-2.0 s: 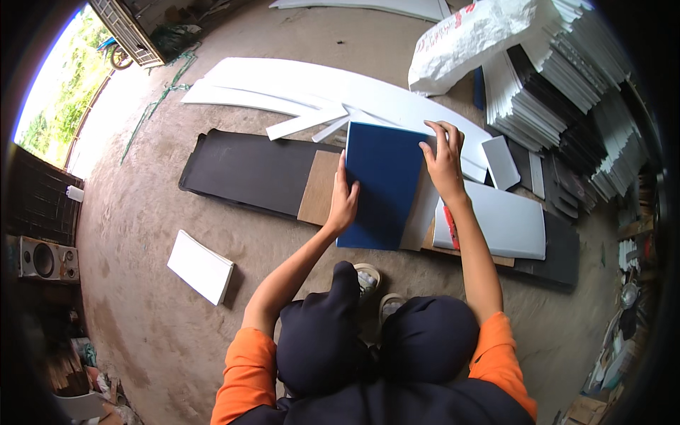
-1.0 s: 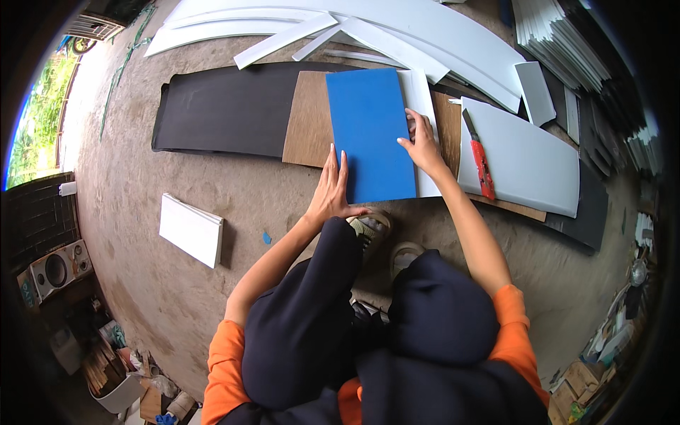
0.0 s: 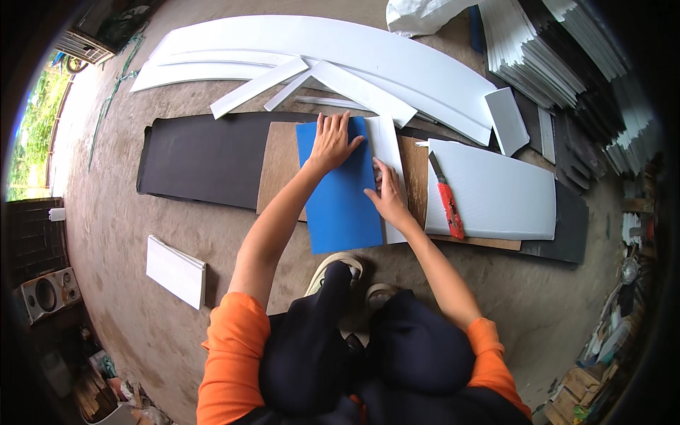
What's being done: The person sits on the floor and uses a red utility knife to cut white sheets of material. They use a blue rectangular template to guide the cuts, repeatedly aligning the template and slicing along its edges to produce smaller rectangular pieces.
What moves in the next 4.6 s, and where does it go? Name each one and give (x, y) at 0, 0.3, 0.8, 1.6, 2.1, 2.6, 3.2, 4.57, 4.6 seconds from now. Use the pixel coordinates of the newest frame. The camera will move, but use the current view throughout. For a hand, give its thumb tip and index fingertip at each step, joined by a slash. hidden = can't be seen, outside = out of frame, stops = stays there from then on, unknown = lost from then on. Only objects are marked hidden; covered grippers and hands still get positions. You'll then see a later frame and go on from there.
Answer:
red utility knife: (447, 199) (447, 199) (444, 192) (388, 207) (390, 207) (385, 207) (374, 141) (386, 197) (387, 197)
white rectangular sheet: (382, 170) (390, 167) (401, 179) stops
left hand: (362, 137)/(346, 110) (359, 146)/(341, 122) (361, 154)/(356, 142) (378, 176)/(377, 175) (379, 175)/(378, 180) (374, 166)/(376, 171) (356, 206)/(361, 162) (360, 210)/(371, 183) (362, 212)/(373, 188)
right hand: (368, 190)/(376, 157) (371, 199)/(378, 166) (437, 208)/(454, 185) (389, 192)/(380, 204) (389, 203)/(382, 193) (386, 218)/(384, 179) (376, 151)/(383, 145) (393, 204)/(396, 203) (393, 204)/(396, 203)

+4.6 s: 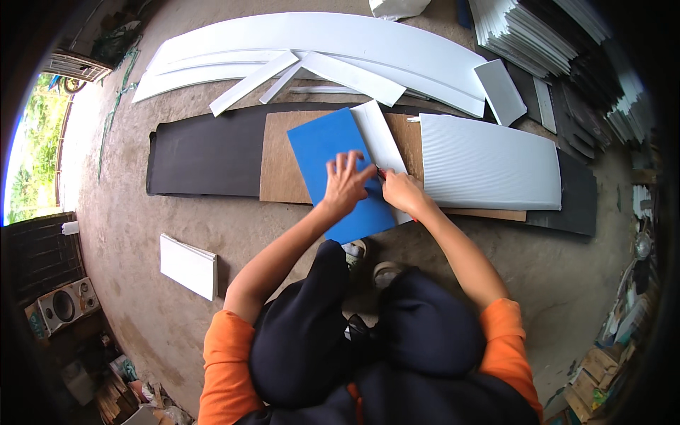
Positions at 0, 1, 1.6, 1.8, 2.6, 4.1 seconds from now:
blue rectangular template: (341, 175) (332, 150) (334, 150) (334, 151) hidden (331, 147)
red utility knife: (384, 175) (358, 99) (354, 99) (369, 132) (397, 192) (405, 194)
left hand: (361, 193)/(369, 167) (368, 213)/(365, 162) stops
right hand: (390, 181)/(394, 181) (358, 105)/(365, 102) (354, 101)/(360, 103) (363, 122)/(367, 124) (389, 181)/(395, 180) (406, 198)/(412, 192)

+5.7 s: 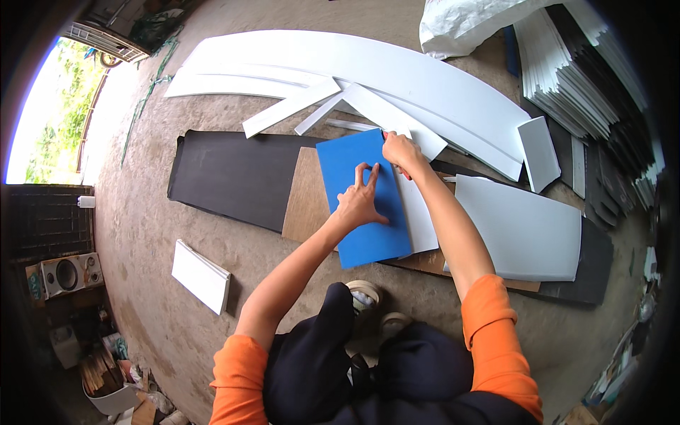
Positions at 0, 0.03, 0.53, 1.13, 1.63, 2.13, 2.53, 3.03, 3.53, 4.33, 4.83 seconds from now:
blue rectangular template: (364, 199) (366, 199) (367, 200) (369, 200) (365, 199) (286, 202) (279, 210) stops
red utility knife: (395, 155) (397, 155) (417, 233) (418, 265) (420, 213) (381, 212) (405, 217) (450, 218) (534, 273) (522, 255) (510, 243)
white rectangular sheet: (414, 207) (414, 207) (414, 207) (414, 207) (397, 190) (345, 221) (348, 222) (365, 232) (395, 385) (362, 324) (374, 293)
left hand: (384, 224)/(375, 166) (384, 223)/(376, 166) (387, 217)/(375, 158) (386, 213)/(375, 157) (343, 224)/(319, 203) (276, 221)/(265, 208) (290, 219)/(275, 204) (362, 224)/(342, 202) (382, 187)/(334, 138) (413, 147)/(387, 123) (397, 163)/(392, 134)
right hand: (390, 140)/(394, 144) (391, 143)/(395, 147) (414, 219)/(418, 218) (419, 274)/(427, 271) (419, 202)/(422, 204) (381, 197)/(377, 200) (395, 213)/(404, 206) (430, 221)/(447, 200) (506, 282)/(530, 258) (519, 268)/(520, 228) (504, 257)/(513, 216)

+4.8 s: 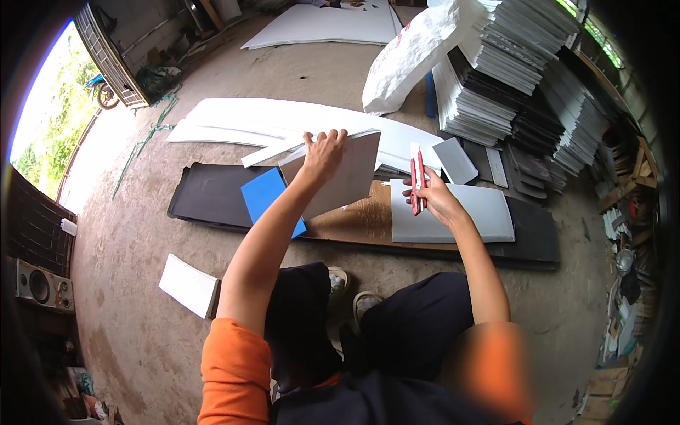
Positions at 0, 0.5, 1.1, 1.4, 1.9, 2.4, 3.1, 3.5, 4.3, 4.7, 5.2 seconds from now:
red utility knife: (418, 181) (428, 169) (374, 167) (374, 166) (374, 168) (370, 167) (371, 172) (368, 172) (385, 204) (386, 210) (388, 214)
white rectangular sheet: (338, 175) (345, 188) (342, 189) (342, 188) (341, 189) stops
left hand: (344, 150)/(340, 137) (351, 156)/(350, 144) (349, 156)/(344, 145) (351, 155)/(346, 146) (351, 156)/(347, 142) (353, 161)/(349, 146) (353, 161)/(349, 152) (361, 159)/(352, 150) (362, 156)/(354, 149) (363, 162)/(351, 155) (361, 161)/(348, 154)
right hand: (415, 185)/(415, 168) (430, 173)/(434, 173) (379, 180)/(389, 185) (379, 177)/(388, 188) (378, 178)/(387, 187) (371, 175)/(382, 182) (371, 180)/(381, 187) (372, 184)/(380, 185) (373, 181)/(375, 180) (371, 183)/(372, 186) (372, 186)/(373, 185)

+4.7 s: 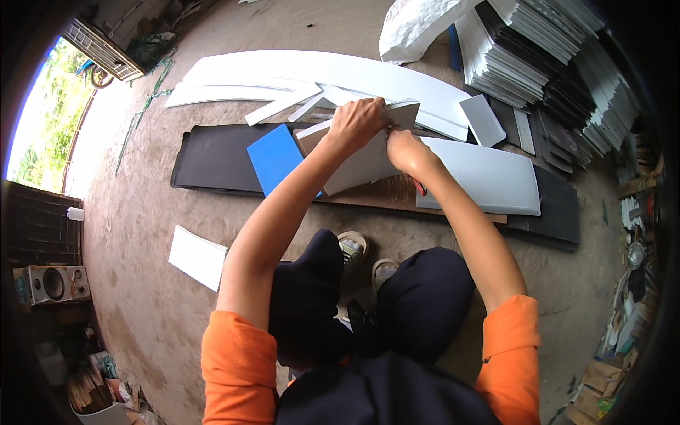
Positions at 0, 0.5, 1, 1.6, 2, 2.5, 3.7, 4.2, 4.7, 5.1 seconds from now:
red utility knife: (414, 176) (416, 181) (414, 192) (409, 195) (405, 202) (392, 195) (473, 159) (464, 153) (435, 154) (426, 157)
white rectangular sheet: (361, 155) (360, 153) (361, 152) (362, 151) (361, 150) (364, 145) (351, 170) (355, 142) (332, 118) (355, 148)
left hand: (389, 120)/(374, 111) (386, 118)/(371, 110) (383, 127)/(372, 114) (384, 128)/(374, 116) (383, 124)/(375, 112) (385, 121)/(372, 109) (333, 108)/(330, 104) (312, 119)/(273, 92) (307, 125)/(270, 123) (321, 138)/(313, 130)
right hand: (399, 144)/(398, 147) (399, 148)/(399, 146) (392, 149)/(397, 150) (391, 162)/(392, 157) (389, 170)/(391, 162) (389, 202)/(395, 200) (444, 132)/(456, 116) (445, 127)/(455, 122) (426, 135)/(430, 133) (425, 139)/(413, 144)

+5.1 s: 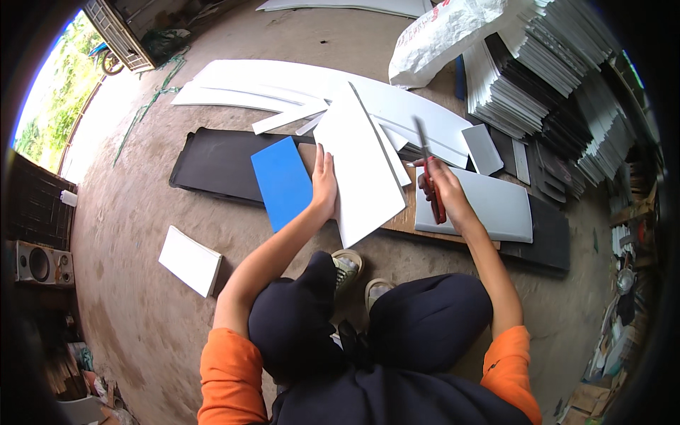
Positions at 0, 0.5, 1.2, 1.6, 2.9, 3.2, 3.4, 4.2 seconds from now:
red utility knife: (431, 181) (409, 168) (393, 204) (378, 188) hidden (375, 196) stops
white rectangular sheet: (359, 168) (360, 171) (340, 183) (332, 180) (175, 273) (187, 271) (187, 261) (186, 260)
left hand: (328, 154)/(319, 146) (349, 156)/(333, 151) (326, 174)/(300, 157) (303, 180)/(300, 175) (170, 292)/(171, 290) (196, 287)/(185, 290) (200, 275)/(185, 279) (306, 226)/(283, 196)
right hand: (431, 164)/(417, 168) (405, 179)/(408, 165) (383, 195)/(385, 194) (380, 190)/(384, 177) (200, 242)/(205, 238) (214, 254)/(216, 250) (209, 246)/(213, 238) (410, 222)/(409, 214)

